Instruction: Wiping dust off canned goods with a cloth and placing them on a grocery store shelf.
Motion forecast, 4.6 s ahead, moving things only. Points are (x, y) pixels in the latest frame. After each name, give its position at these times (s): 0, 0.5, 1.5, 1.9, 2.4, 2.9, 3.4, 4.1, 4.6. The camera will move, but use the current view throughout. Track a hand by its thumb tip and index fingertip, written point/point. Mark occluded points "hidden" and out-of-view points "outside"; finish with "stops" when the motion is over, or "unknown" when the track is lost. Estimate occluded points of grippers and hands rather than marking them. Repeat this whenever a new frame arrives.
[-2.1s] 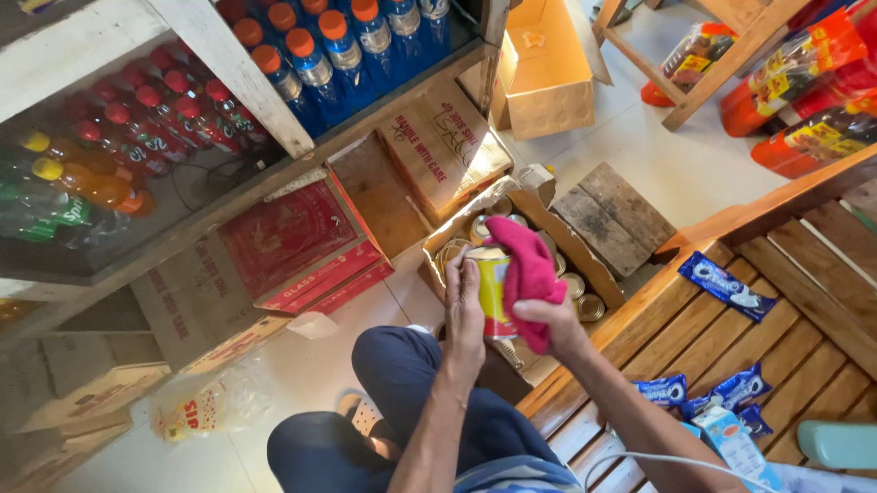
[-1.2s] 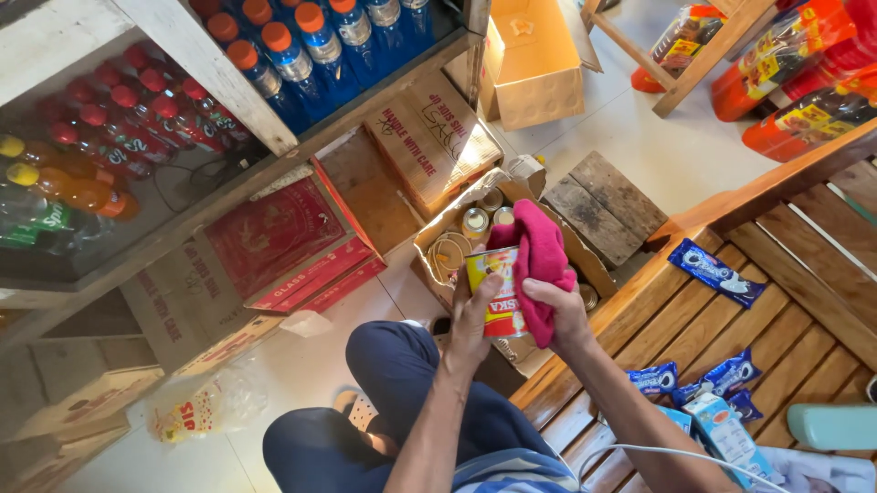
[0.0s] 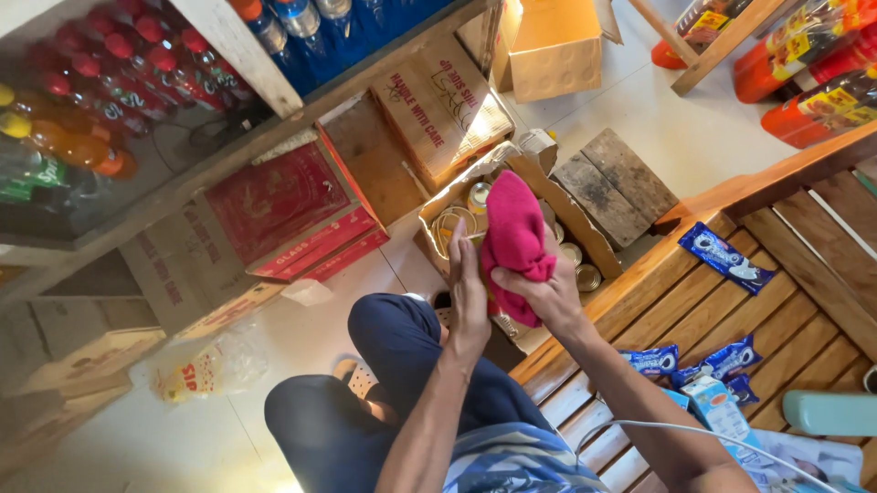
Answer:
pink cloth: (515, 240) (468, 282) (471, 318) (517, 257) (538, 236) (501, 230) (507, 258) (524, 261) (520, 259)
yellow and red labeled can: (486, 278) (484, 242) (470, 255) (471, 267) (497, 258) (492, 264) (488, 270) (482, 262) (475, 263)
left hand: (463, 231)/(460, 211) (465, 234)/(458, 227) (446, 231)/(464, 237) (469, 248)/(450, 235) (524, 280)/(481, 217) (505, 286)/(480, 223) (508, 280)/(483, 224) (498, 273)/(474, 221) (490, 273)/(464, 225)
right hand: (485, 268)/(506, 221) (476, 305)/(474, 275) (498, 337)/(475, 307) (509, 264)/(509, 210) (526, 249)/(523, 215) (508, 246)/(491, 223) (502, 259)/(487, 244) (525, 272)/(513, 256) (515, 268)/(507, 250)

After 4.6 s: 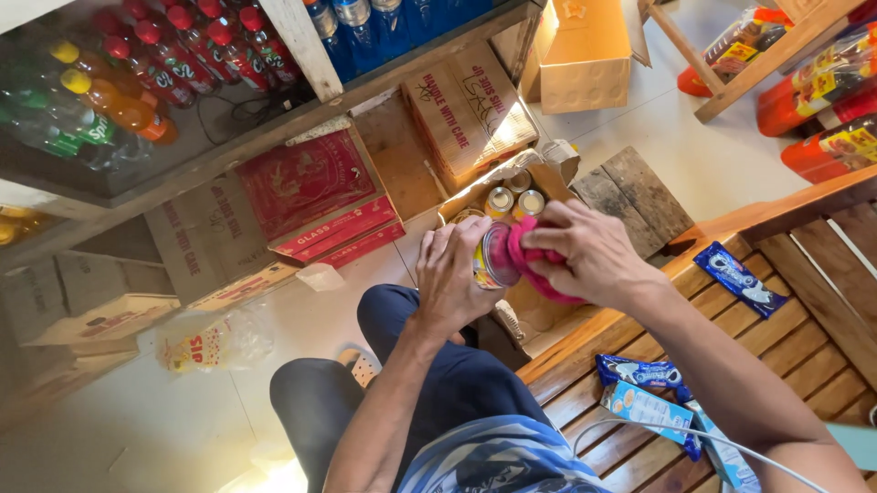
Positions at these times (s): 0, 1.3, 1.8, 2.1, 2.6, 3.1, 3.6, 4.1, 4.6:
pink cloth: (539, 257) (529, 257) (560, 290) (551, 246) (539, 247) (535, 236) (537, 245) (539, 253) (526, 254)
yellow and red labeled can: (495, 256) (509, 263) (523, 263) (526, 268) (525, 273) (519, 274) (512, 267) (503, 261) (493, 268)
left hand: (507, 268)/(489, 217) (537, 280)/(514, 220) (539, 279)/(525, 221) (542, 282)/(525, 224) (545, 288)/(522, 233) (538, 289)/(514, 232) (544, 287)/(508, 226) (524, 276)/(492, 222) (530, 284)/(493, 228)
right hand: (533, 266)/(527, 247) (526, 283)/(508, 267) (552, 303)/(528, 291) (549, 257)/(539, 238) (534, 261)/(528, 248) (540, 266)/(524, 249) (542, 270)/(534, 256) (537, 260)/(527, 241) (543, 285)/(516, 280)

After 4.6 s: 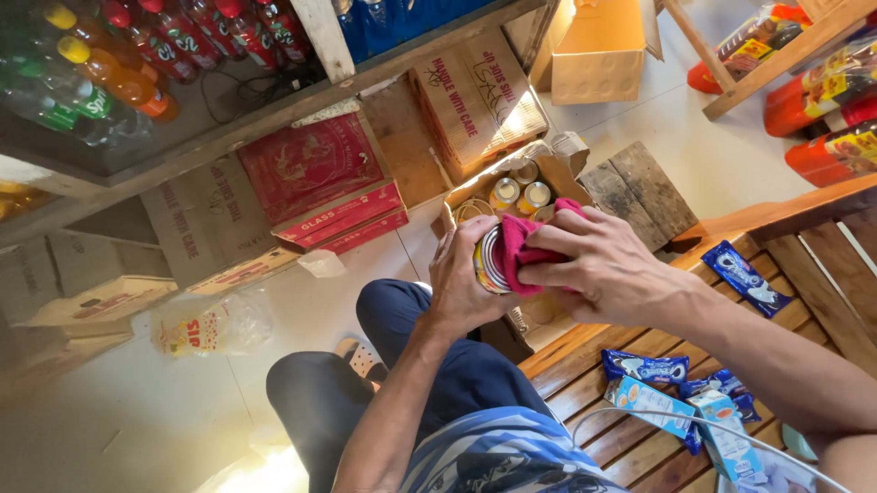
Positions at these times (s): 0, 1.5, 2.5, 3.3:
pink cloth: (532, 249) (541, 235) (518, 257) (552, 252)
yellow and red labeled can: (496, 262) (506, 268) (495, 265) (494, 243)
left hand: (534, 279)/(498, 221) (521, 289)/(502, 229) (519, 284)/(494, 218) (546, 282)/(469, 193)
right hand: (548, 281)/(521, 276) (556, 268)/(536, 255) (506, 257)/(488, 240) (526, 205)/(491, 176)

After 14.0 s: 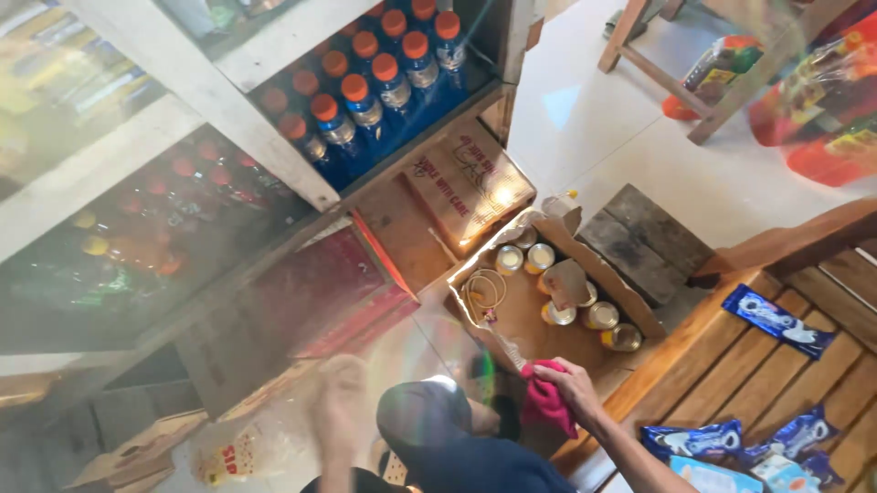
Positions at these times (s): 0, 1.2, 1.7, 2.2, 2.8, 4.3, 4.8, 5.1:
pink cloth: (547, 397) (589, 391) (577, 351) (595, 350) (616, 350) (613, 364) (649, 345) (570, 387)
yellow and red labeled can: (558, 314) (558, 314) (558, 314) (571, 321) (554, 344) (553, 361) (538, 376) (537, 359)
left hand: (330, 380)/(353, 389) (480, 365)/(503, 347) (469, 377)/(511, 369) (470, 371)/(498, 360) (557, 389)/(513, 329) (572, 383)/(540, 329) (569, 394)/(530, 339) (526, 342)/(522, 320)
right hand: (541, 371)/(540, 375) (577, 356)/(585, 361) (565, 314)/(591, 323) (571, 326)/(591, 318) (584, 359)/(569, 316) (585, 351)/(587, 332) (624, 338)/(623, 315) (555, 372)/(545, 324)

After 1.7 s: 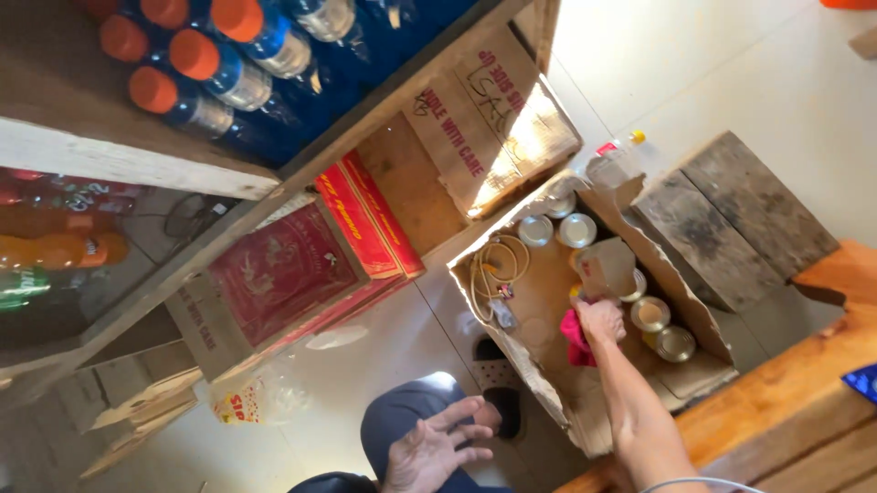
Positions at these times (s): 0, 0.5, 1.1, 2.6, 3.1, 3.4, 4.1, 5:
pink cloth: (577, 336) (596, 345) (610, 412) (591, 480) outside outside outside (581, 459)
yellow and red labeled can: (580, 296) (577, 307) (534, 385) (519, 440) (484, 491) (498, 435) (507, 489) (516, 455)
left hand: (417, 425)/(476, 403) (426, 404)/(464, 387) (528, 432)/(487, 358) (537, 465)/(507, 407) outside/(483, 441) (482, 430)/(490, 379) (488, 478)/(487, 413) (491, 451)/(475, 377)
right hand: (573, 293)/(602, 304) (575, 315)/(603, 304) (566, 416)/(562, 351) (558, 453)/(566, 433) (610, 484)/(618, 461) outside/(490, 482) (533, 454)/(520, 425) (559, 419)/(539, 391)

